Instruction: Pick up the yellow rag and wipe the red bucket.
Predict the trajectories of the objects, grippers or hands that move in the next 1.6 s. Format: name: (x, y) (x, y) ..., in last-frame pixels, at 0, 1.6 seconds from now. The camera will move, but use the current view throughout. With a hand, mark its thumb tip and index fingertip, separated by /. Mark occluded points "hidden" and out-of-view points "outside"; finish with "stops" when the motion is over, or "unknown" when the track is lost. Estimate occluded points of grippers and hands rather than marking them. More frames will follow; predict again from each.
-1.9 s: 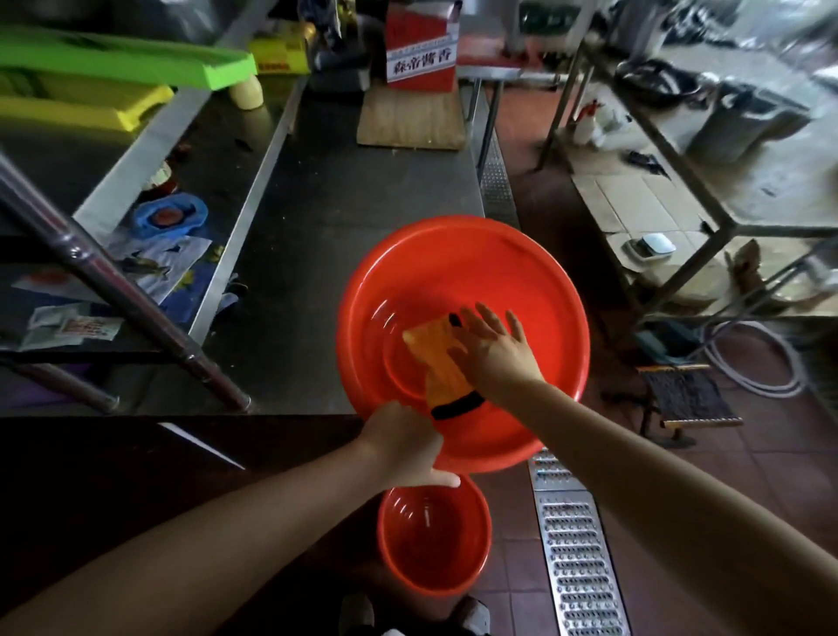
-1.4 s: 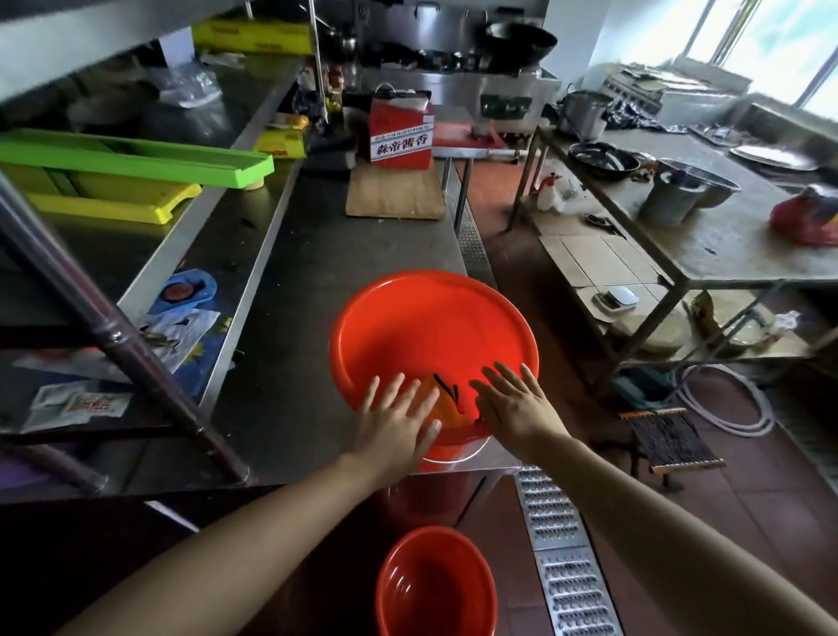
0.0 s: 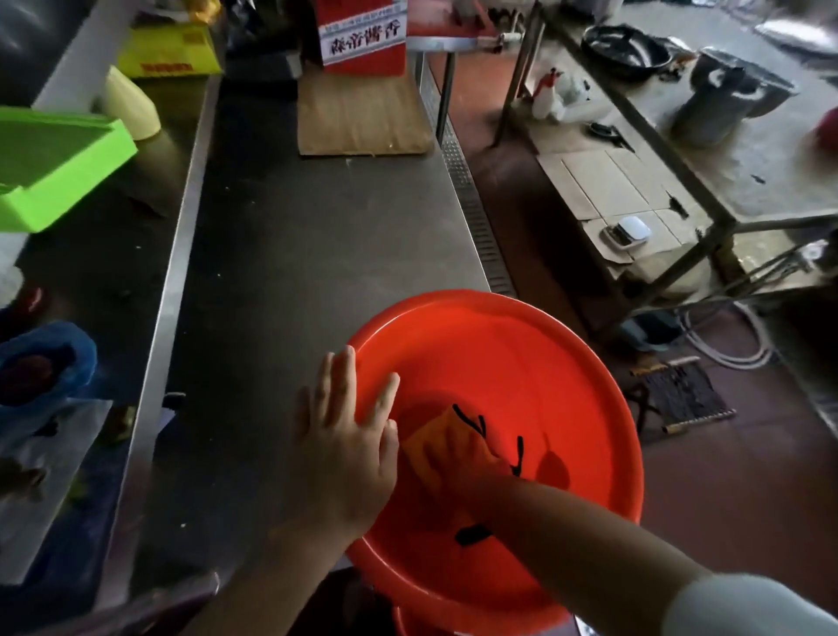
yellow rag with black trim: (454, 459) (430, 448)
left hand: (388, 416)/(389, 368) (383, 423)/(368, 369)
right hand: (422, 477)/(421, 432) (400, 471)/(396, 436)

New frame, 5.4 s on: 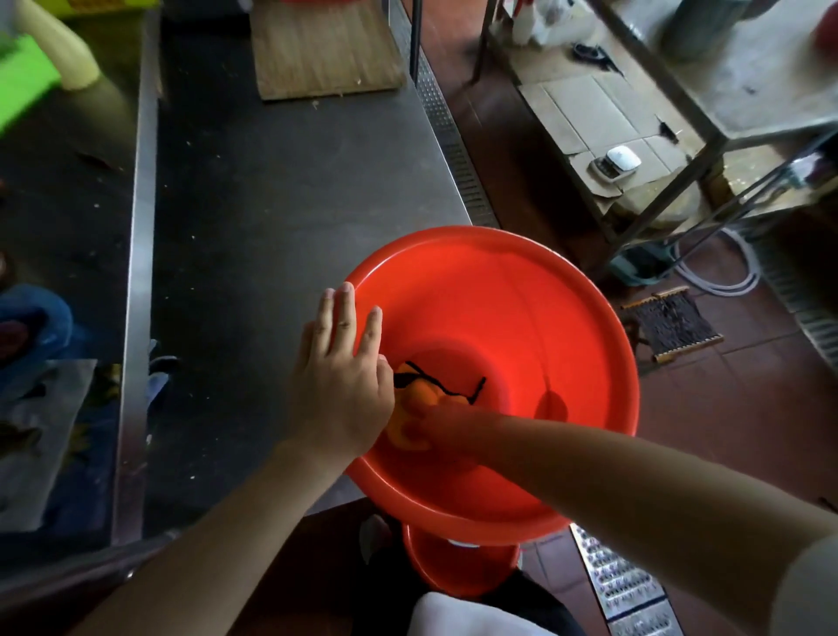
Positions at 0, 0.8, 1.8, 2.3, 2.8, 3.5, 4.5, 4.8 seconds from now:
red plastic bucket with wire handle: (484, 383) (529, 419) (536, 445) (525, 489) (516, 486) (498, 483) (494, 479) (492, 472)
yellow rag with black trim: (427, 409) (485, 352) (638, 380) (563, 423) (569, 404) (509, 423) (455, 459) (449, 458)
left hand: (377, 354)/(368, 307) (495, 487)/(491, 443) (482, 401)/(461, 367) (466, 500)/(399, 441) (378, 489)/(379, 422) (364, 432)/(381, 372) (355, 444)/(378, 389) (349, 454)/(373, 395)
right hand: (425, 435)/(407, 415) (516, 391)/(472, 379) (680, 434)/(609, 406) (594, 476)/(524, 454) (636, 468)/(562, 432) (499, 495)/(490, 425) (425, 544)/(387, 483) (422, 537)/(387, 483)

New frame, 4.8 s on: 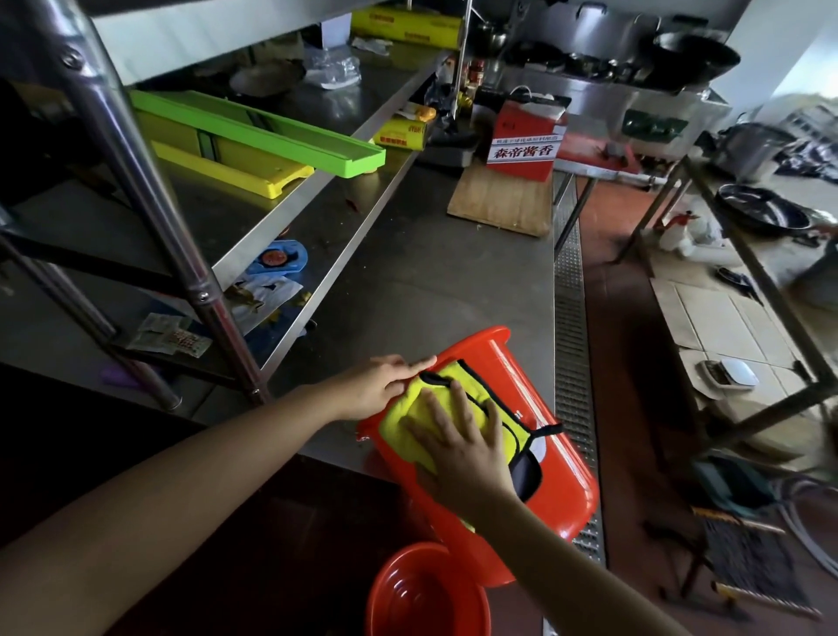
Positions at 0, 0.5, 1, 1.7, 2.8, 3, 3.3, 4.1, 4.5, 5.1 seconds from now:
yellow rag with black trim: (458, 428) (515, 391) (471, 435) (479, 445) (519, 485) (529, 487) (478, 431) (498, 424) (515, 433) (480, 395)
left hand: (404, 383)/(435, 353) (406, 382)/(432, 350) (415, 373)/(446, 342) (416, 370)/(448, 342) (425, 365)/(456, 337) (426, 367)/(456, 340) (429, 368)/(456, 343) (420, 374)/(447, 345) (417, 377)/(446, 346) (395, 393)/(412, 362)
right hand: (416, 467)/(413, 421) (492, 375)/(498, 338) (429, 476)/(423, 426) (441, 489)/(433, 436) (477, 541)/(477, 476) (492, 543)/(489, 481) (440, 464)/(440, 413) (463, 448)/(468, 393) (486, 458)/(487, 405) (450, 410)/(451, 363)

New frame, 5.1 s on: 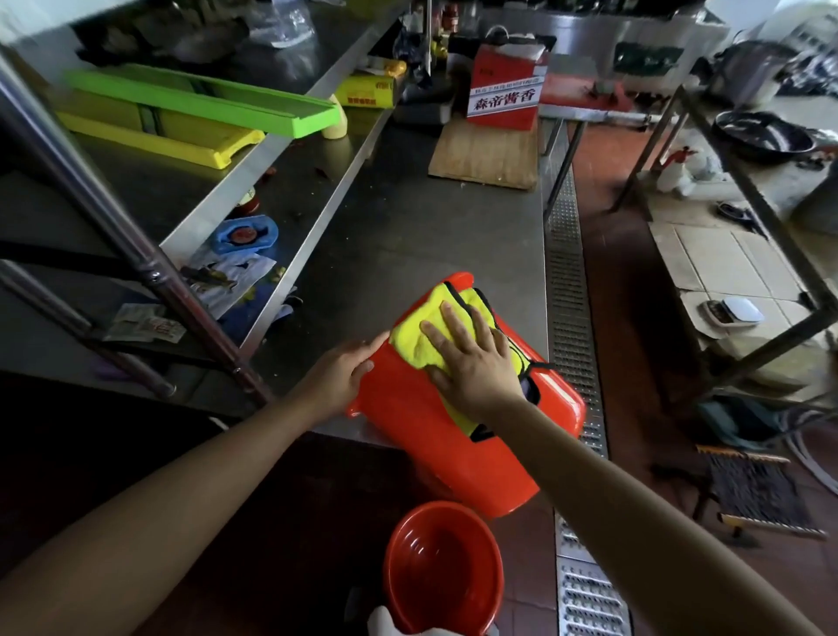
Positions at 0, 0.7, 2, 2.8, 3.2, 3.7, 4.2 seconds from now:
red plastic bucket with wire handle: (467, 396) (457, 398) (433, 440) (436, 450) (492, 426) stops
yellow rag with black trim: (458, 351) (522, 437) (427, 395) (484, 469) (485, 402) (469, 395) (483, 394)
left hand: (373, 357)/(387, 326) (423, 303)/(425, 281) (347, 389)/(353, 362) (426, 319)/(414, 324) (432, 337)/(430, 323) (448, 322)/(456, 310) (471, 328)/(463, 321)
right hand: (429, 370)/(427, 323) (506, 481)/(494, 425) (412, 427)/(402, 376) (467, 507)/(456, 452) (456, 436)/(452, 383) (437, 431)/(433, 378) (456, 427)/(453, 375)

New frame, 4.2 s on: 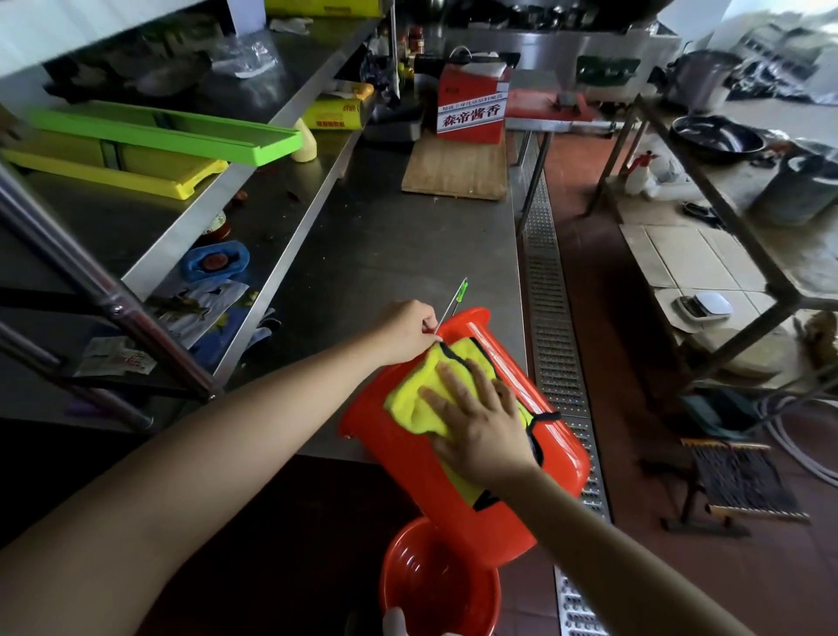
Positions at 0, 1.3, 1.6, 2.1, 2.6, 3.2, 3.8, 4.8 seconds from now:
red plastic bucket with wire handle: (466, 433) (462, 437) (451, 441) (456, 446) (460, 440) (462, 445) (456, 440) (446, 446)
yellow rag with black trim: (456, 404) (429, 456) (513, 420) (449, 457) (437, 484) (502, 504) (435, 412) (491, 492)
left hand: (439, 340)/(431, 334) (448, 342)/(436, 337) (447, 342)/(435, 337) (448, 345)/(435, 340) (457, 339)/(444, 338) (469, 336)/(454, 335) (467, 338)/(449, 332) (449, 348)/(435, 348)
right hand: (430, 438)/(425, 387) (396, 510)/(385, 459) (498, 417)/(506, 379) (419, 503)/(412, 450) (405, 531)/(390, 482) (466, 547)/(469, 489) (401, 447)/(402, 399) (460, 528)/(465, 475)

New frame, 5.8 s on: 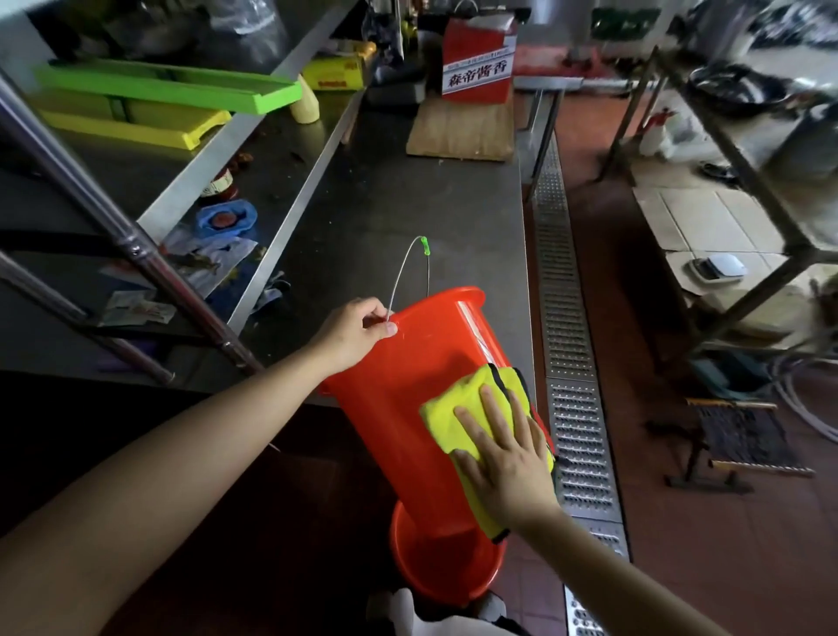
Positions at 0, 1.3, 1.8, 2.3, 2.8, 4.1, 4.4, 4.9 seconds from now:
red plastic bucket with wire handle: (432, 407) (441, 438) (481, 393) (475, 402) (461, 406) stops
yellow rag with black trim: (484, 433) (471, 455) (476, 360) (459, 371) (505, 346) (511, 378) (462, 422) (514, 406)
left hand: (394, 327)/(385, 328) (458, 310)/(442, 311) (438, 302)/(443, 290) (432, 303)/(445, 291) (408, 328)/(415, 310) (396, 337)/(404, 320) (406, 332)/(412, 315) (404, 328)/(412, 312)
right hand: (455, 453)/(458, 411) (445, 495)/(444, 438) (440, 380)/(440, 338) (427, 399)/(425, 356) (496, 328)/(495, 302) (501, 372)/(503, 340) (432, 468)/(422, 422) (486, 416)/(493, 376)

